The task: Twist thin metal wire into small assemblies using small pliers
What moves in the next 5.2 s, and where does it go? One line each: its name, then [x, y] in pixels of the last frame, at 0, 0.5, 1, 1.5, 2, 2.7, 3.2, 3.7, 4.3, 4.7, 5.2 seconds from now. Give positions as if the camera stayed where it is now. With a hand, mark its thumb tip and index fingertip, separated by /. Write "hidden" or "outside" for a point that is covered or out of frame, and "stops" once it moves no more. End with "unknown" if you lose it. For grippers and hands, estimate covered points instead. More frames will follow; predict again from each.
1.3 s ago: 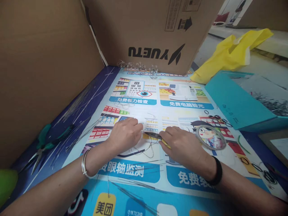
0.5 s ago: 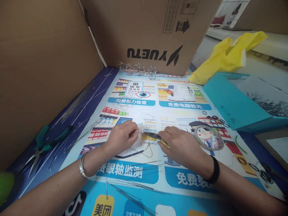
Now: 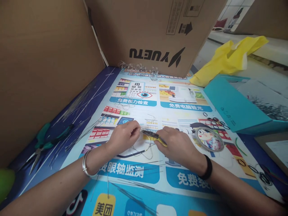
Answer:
yellow-handled small pliers: [156, 136] [159, 136] [160, 136] [161, 138] [162, 137] [160, 137] [162, 138] [165, 141] [168, 138] [166, 140] [164, 139]
thin twisted wire assembly: [141, 133] [144, 135] [146, 136] [147, 136] [148, 138] [146, 136] stops
left hand: [137, 129]/[139, 132] [141, 134]/[143, 137] [139, 138]/[146, 136] [140, 139]/[144, 137] [147, 139]/[147, 138] [144, 135]/[148, 136] [142, 131]/[144, 135] [144, 132]/[145, 135] [142, 130]/[144, 133] [142, 130]/[144, 133] [143, 131]/[146, 134]
right hand: [158, 140]/[159, 138] [160, 138]/[161, 137] [163, 139]/[164, 138] [165, 141]/[166, 141] [165, 141]/[167, 141] [162, 141]/[163, 139] [164, 142]/[164, 138] [169, 145]/[170, 143] [169, 143]/[172, 144] [168, 143]/[170, 144] [167, 142]/[167, 140]

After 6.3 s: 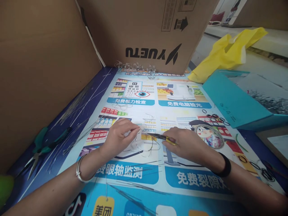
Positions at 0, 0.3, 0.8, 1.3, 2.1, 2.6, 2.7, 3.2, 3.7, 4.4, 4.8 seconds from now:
yellow-handled small pliers: [163, 137] [163, 138] [163, 138] [161, 138] [164, 129] [152, 132] [149, 132] [148, 134] stops
left hand: [138, 129]/[140, 130] [136, 130]/[137, 132] [135, 130]/[136, 132] [137, 132]/[137, 132] [138, 132]/[138, 131] [138, 131]/[139, 132] [138, 131]/[139, 132] [137, 131]/[138, 132] [137, 131]/[138, 132] [135, 131]/[133, 137] [136, 131]/[136, 134]
right hand: [166, 141]/[167, 141] [165, 141]/[165, 140] [165, 141]/[165, 140] [164, 142]/[164, 140] [162, 136]/[164, 129] [148, 137]/[148, 131] [145, 135]/[145, 131] [144, 132]/[146, 137] stops

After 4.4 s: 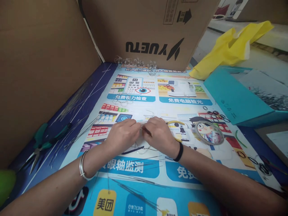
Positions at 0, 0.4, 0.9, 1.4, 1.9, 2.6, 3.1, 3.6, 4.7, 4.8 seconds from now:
yellow-handled small pliers: [148, 130] [148, 130] [165, 126] [164, 124] [161, 126] [158, 132] [158, 134] stops
thin twisted wire assembly: [142, 128] [142, 128] [141, 128] [138, 128] [140, 127] [142, 131] [143, 133] stops
left hand: [136, 127]/[134, 133] [138, 127]/[137, 130] [135, 125]/[137, 127] [135, 124]/[137, 126] [136, 125]/[138, 126] [140, 126]/[141, 127] [142, 128]/[143, 130] [141, 130]/[144, 131] stops
right hand: [145, 129]/[145, 132] [145, 128]/[146, 132] [159, 134]/[160, 125] [172, 132]/[168, 126] [161, 130]/[161, 127] [159, 135]/[161, 133] [159, 136]/[161, 135] stops

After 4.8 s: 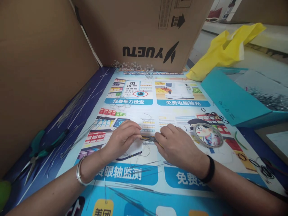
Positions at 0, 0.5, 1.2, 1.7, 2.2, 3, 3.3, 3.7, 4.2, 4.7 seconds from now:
yellow-handled small pliers: [154, 139] [154, 139] [154, 139] [156, 137] [156, 137] [153, 138] [153, 138] [153, 137] [153, 137] [157, 132]
thin twisted wire assembly: [142, 138] [143, 138] [142, 138] [140, 133] [140, 133] [139, 134] [139, 135] [139, 135] [139, 134] [136, 134]
left hand: [140, 135]/[142, 136] [139, 135]/[141, 136] [139, 134]/[141, 136] [135, 127]/[136, 130] [136, 127]/[136, 130] [138, 131]/[137, 132] [138, 130]/[137, 132] [138, 131]/[137, 132] [137, 130]/[137, 132] [133, 127]/[132, 130]
right hand: [158, 141]/[159, 140] [159, 141]/[159, 141] [158, 141]/[158, 141] [158, 140]/[158, 137] [157, 140]/[158, 138] [155, 140]/[157, 140] [155, 140]/[156, 140] [155, 141]/[156, 141] [155, 140]/[156, 139] [158, 136]/[155, 132]

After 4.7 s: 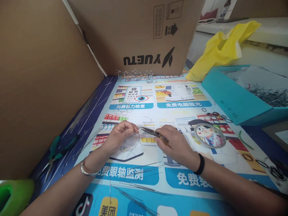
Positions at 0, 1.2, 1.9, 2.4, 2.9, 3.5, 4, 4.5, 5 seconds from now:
yellow-handled small pliers: [157, 134] [160, 132] [153, 144] [152, 145] [155, 136] [154, 134] stops
thin twisted wire assembly: [136, 136] [139, 135] [136, 137] [137, 137] [137, 137] [139, 136] [129, 141] [128, 142] [126, 139]
left hand: [133, 130]/[132, 132] [138, 132]/[137, 133] [135, 131]/[139, 131] [136, 132]/[139, 131] [135, 130]/[139, 127] [135, 136]/[141, 129] [123, 140]/[124, 143] [121, 141]/[121, 145] [118, 136]/[119, 138]
right hand: [157, 138]/[155, 134] [159, 135]/[160, 133] [155, 148]/[149, 142] [155, 149]/[149, 143] [156, 140]/[152, 133] [155, 137]/[152, 131] stops

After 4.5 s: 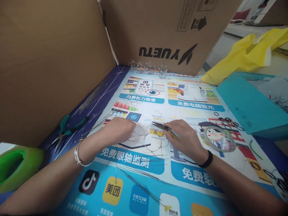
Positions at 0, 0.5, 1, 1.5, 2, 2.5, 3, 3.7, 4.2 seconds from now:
yellow-handled small pliers: [166, 128] [167, 128] [168, 129] [165, 133] [167, 131] [168, 130] [170, 130] [172, 129] [169, 130]
thin twisted wire assembly: [136, 131] [135, 128] [144, 128] [148, 134] [149, 131] stops
left hand: [130, 129]/[129, 132] [129, 124]/[129, 126] [140, 122]/[143, 124] [147, 130]/[150, 129] [147, 127]/[150, 124] [147, 124]/[147, 126] [148, 124]/[149, 125] [145, 125]/[142, 128] [147, 127]/[143, 129]

